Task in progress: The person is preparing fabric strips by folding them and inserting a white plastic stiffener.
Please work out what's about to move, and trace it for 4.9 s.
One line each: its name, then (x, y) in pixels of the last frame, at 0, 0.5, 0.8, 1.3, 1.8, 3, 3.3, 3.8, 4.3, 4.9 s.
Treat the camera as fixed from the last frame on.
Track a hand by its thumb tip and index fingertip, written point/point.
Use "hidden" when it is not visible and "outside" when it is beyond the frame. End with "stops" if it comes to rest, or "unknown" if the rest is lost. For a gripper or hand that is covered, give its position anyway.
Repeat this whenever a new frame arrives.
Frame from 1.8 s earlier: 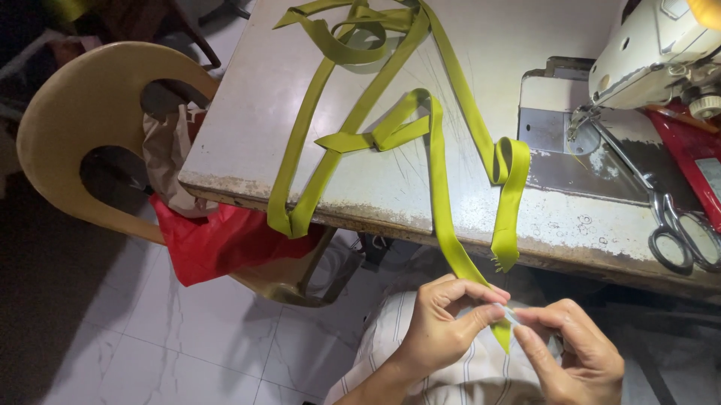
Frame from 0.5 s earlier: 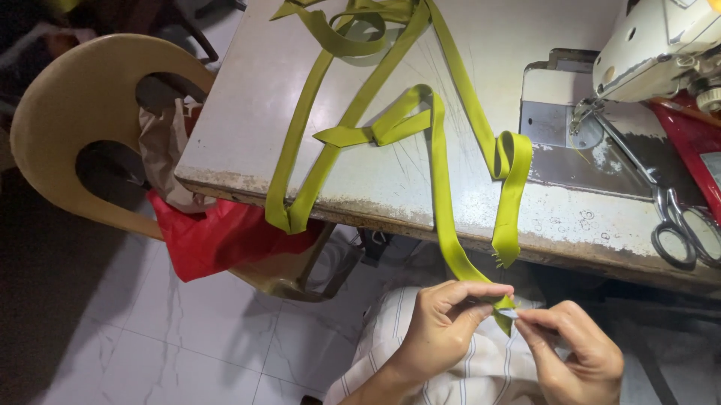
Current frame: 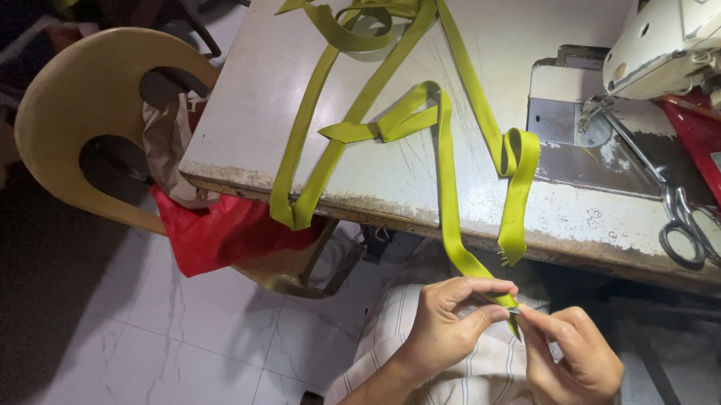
short lime green fabric strip: (447, 177) (445, 176) (445, 175) (447, 176) (447, 176) (445, 176) (445, 176) (443, 176) (441, 175) (424, 176)
white plastic stiffener: (513, 311) (502, 303) (506, 300) hidden hidden hidden hidden (501, 320) (502, 314) (514, 305)
left hand: (511, 311)/(511, 286) (513, 312)/(496, 261) (493, 293)/(462, 261) (508, 313)/(498, 291) (511, 312)/(501, 291) (505, 307)/(501, 284) (504, 301)/(499, 284) (488, 292)/(499, 281) (489, 293)/(499, 283) (465, 279)/(468, 269)
right hand: (520, 316)/(522, 308) (516, 311)/(517, 305) (513, 302)/(519, 307) (500, 312)/(513, 313) (506, 322)/(510, 314) (504, 322)/(519, 321) (501, 321)/(516, 322) (507, 329)/(520, 324) (510, 325)/(519, 325) (521, 330)/(541, 318)

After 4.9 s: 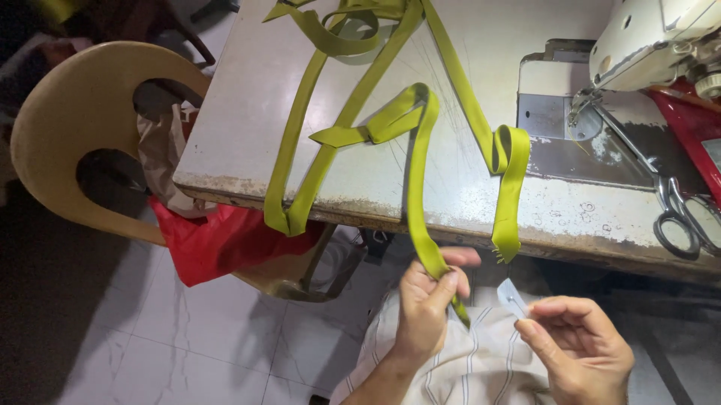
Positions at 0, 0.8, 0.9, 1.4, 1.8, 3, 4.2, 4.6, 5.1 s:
short lime green fabric strip: (417, 174) (432, 187) (432, 187) (436, 186) stops
white plastic stiffener: (513, 299) (504, 302) (503, 302) (503, 337) (506, 337) (499, 343) (501, 342) (500, 347) (506, 344)
small metal safety pin: (516, 304) (508, 327) (506, 327) (498, 318) (497, 313) (490, 322) (486, 311) (479, 320) (488, 310)
left hand: (462, 275)/(464, 265) (495, 307)/(501, 297) (500, 308)/(506, 299) (498, 328)/(507, 315) (505, 329)/(506, 315) (493, 339)/(499, 324) (494, 333)/(492, 315) (496, 338)/(481, 322) (501, 330)/(493, 311)
right hand: (520, 323)/(540, 311) (521, 315)/(517, 315) (520, 315)/(515, 316) (508, 324)/(509, 328) (509, 327)/(510, 328) (500, 332)/(502, 337) (501, 325)/(498, 326) (498, 328)/(500, 330) (504, 320)/(500, 322)

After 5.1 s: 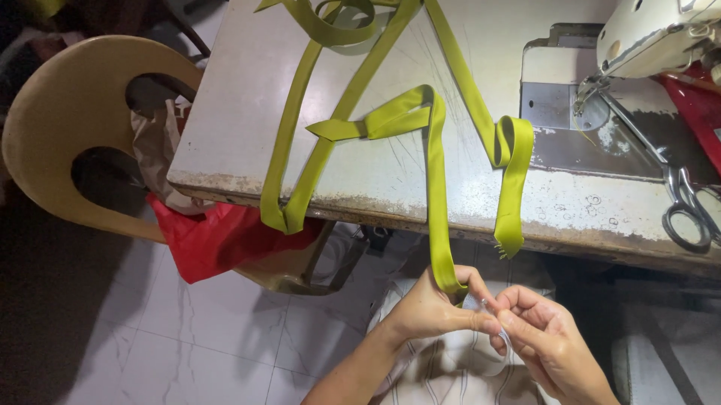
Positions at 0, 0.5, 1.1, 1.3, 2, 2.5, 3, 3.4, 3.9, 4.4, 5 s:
short lime green fabric strip: (436, 177) (435, 176) (437, 176) (435, 178) (418, 176) (416, 176) (411, 182) (413, 181) (412, 181) (415, 183) (418, 183)
white plastic stiffener: (505, 340) (500, 339) (503, 345) (498, 338) (474, 286) (477, 285) (477, 287) (481, 287) (496, 285) stops
small metal safety pin: (486, 306) (488, 316) (489, 318) (491, 315) (581, 188) (572, 183) (572, 183) (572, 183) (572, 183) (543, 227) (503, 285)
left hand: (499, 326)/(492, 307) (491, 328)/(496, 314) (495, 334)/(495, 318) (494, 334)/(499, 314) (464, 282)/(463, 268) (466, 285)/(465, 271) (469, 297)/(463, 291) (471, 279)/(462, 284) (468, 273)/(468, 268) (473, 269)/(476, 268) (477, 268)/(478, 265)
right hand: (502, 315)/(499, 317) (501, 322)/(500, 328) (499, 326)/(498, 331) (500, 321)/(498, 327) (601, 199)/(598, 198) (477, 303)/(490, 292) (482, 301)/(492, 303) (486, 299)/(498, 303) (527, 271)/(527, 264) (585, 195)/(589, 195) (517, 293)/(513, 284)

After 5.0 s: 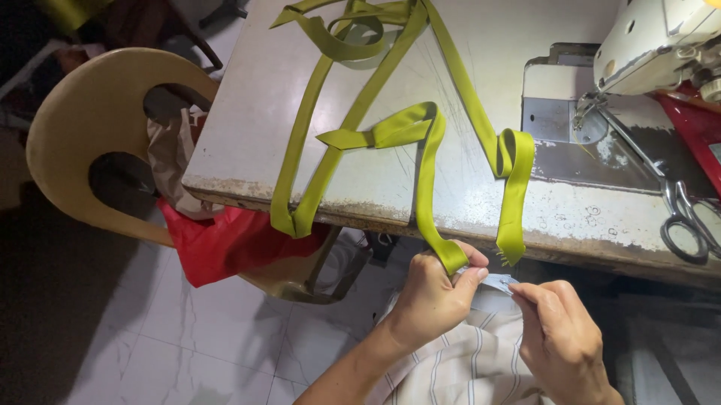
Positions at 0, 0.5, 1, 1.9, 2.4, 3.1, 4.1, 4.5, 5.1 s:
white plastic stiffener: (499, 282) (499, 269) (505, 274) (481, 281) (476, 293) (488, 305) (490, 298) (496, 284) (500, 288)
small metal safety pin: (507, 282) (500, 279) (504, 278) (493, 279) (487, 295) hidden (471, 294) (481, 294) (495, 295)
left hand: (481, 270)/(482, 267) (483, 271)/(486, 271) (484, 276)/(490, 274) (478, 288)/(465, 277) (469, 274)/(461, 272) (485, 281)/(476, 282) (490, 278)/(478, 280) (489, 276)/(479, 279) (459, 258)/(471, 257)
right hand: (521, 295)/(516, 286) (518, 288)/(513, 284) (508, 287)/(508, 284) (500, 289)/(499, 285) (496, 300)/(498, 298) (496, 319)/(509, 307) (517, 316)/(493, 294) (512, 310)/(506, 288) (515, 307)/(515, 302)

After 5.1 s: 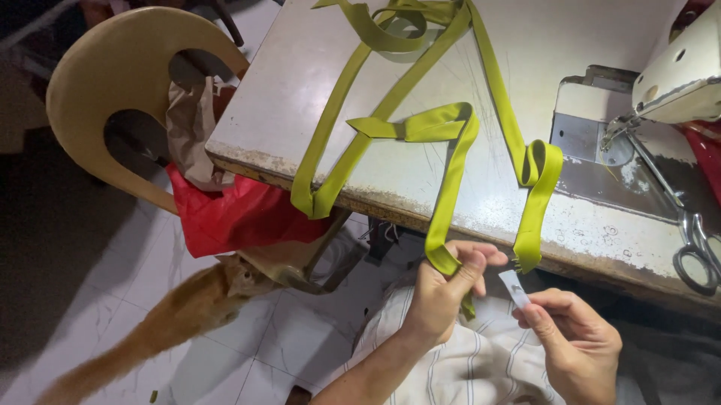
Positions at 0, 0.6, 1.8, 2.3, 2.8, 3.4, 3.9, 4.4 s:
short lime green fabric strip: (449, 186) (443, 183) (445, 182) (445, 183) (450, 185) (452, 184) (455, 180) (466, 190)
white plastic stiffener: (515, 289) (500, 313) (509, 311) (508, 307) hidden hidden hidden hidden
small metal safety pin: (518, 290) (504, 321) hidden hidden hidden hidden hidden hidden
left hand: (482, 253)/(492, 254) (478, 273)/(491, 245) (476, 267)/(500, 256) (465, 260)/(497, 253) (491, 280)/(515, 265) (511, 287)/(545, 292) (486, 278)/(520, 298) (505, 302)/(528, 292)
right hand: (528, 309)/(528, 304) (511, 335)/(514, 333) (517, 324)/(532, 318) (519, 316)/(535, 312) (515, 312)/(535, 306) (523, 302)/(534, 302) (505, 309)/(516, 309) (498, 310)/(507, 313)

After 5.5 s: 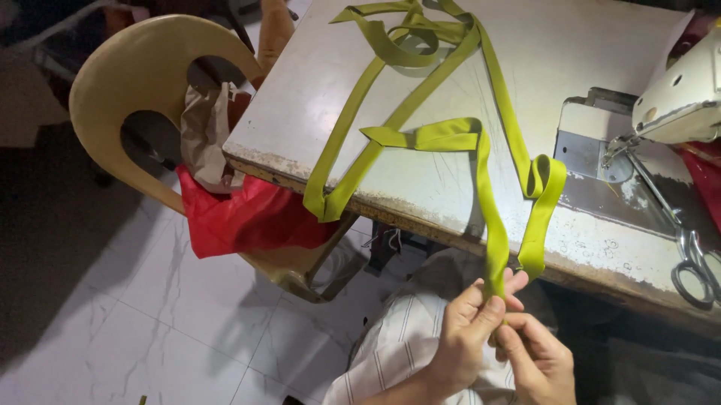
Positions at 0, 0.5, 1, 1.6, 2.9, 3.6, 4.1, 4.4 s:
short lime green fabric strip: (487, 200) (486, 205) (484, 210) (483, 221) (481, 239) (493, 254) (471, 268) (479, 270)
left hand: (498, 295)/(518, 296) (501, 305)/(523, 291) (482, 274)/(508, 295) (494, 299)/(522, 300) (480, 265)/(504, 283) (503, 299)/(524, 309) (477, 268)/(491, 288) (484, 275)/(511, 282)
right hand: (503, 329)/(494, 325) (501, 326)/(505, 306) (490, 334)/(480, 343) (498, 326)/(499, 302) (495, 327)/(480, 335) (505, 321)/(496, 317) (494, 344)/(481, 347) (493, 324)/(482, 338)

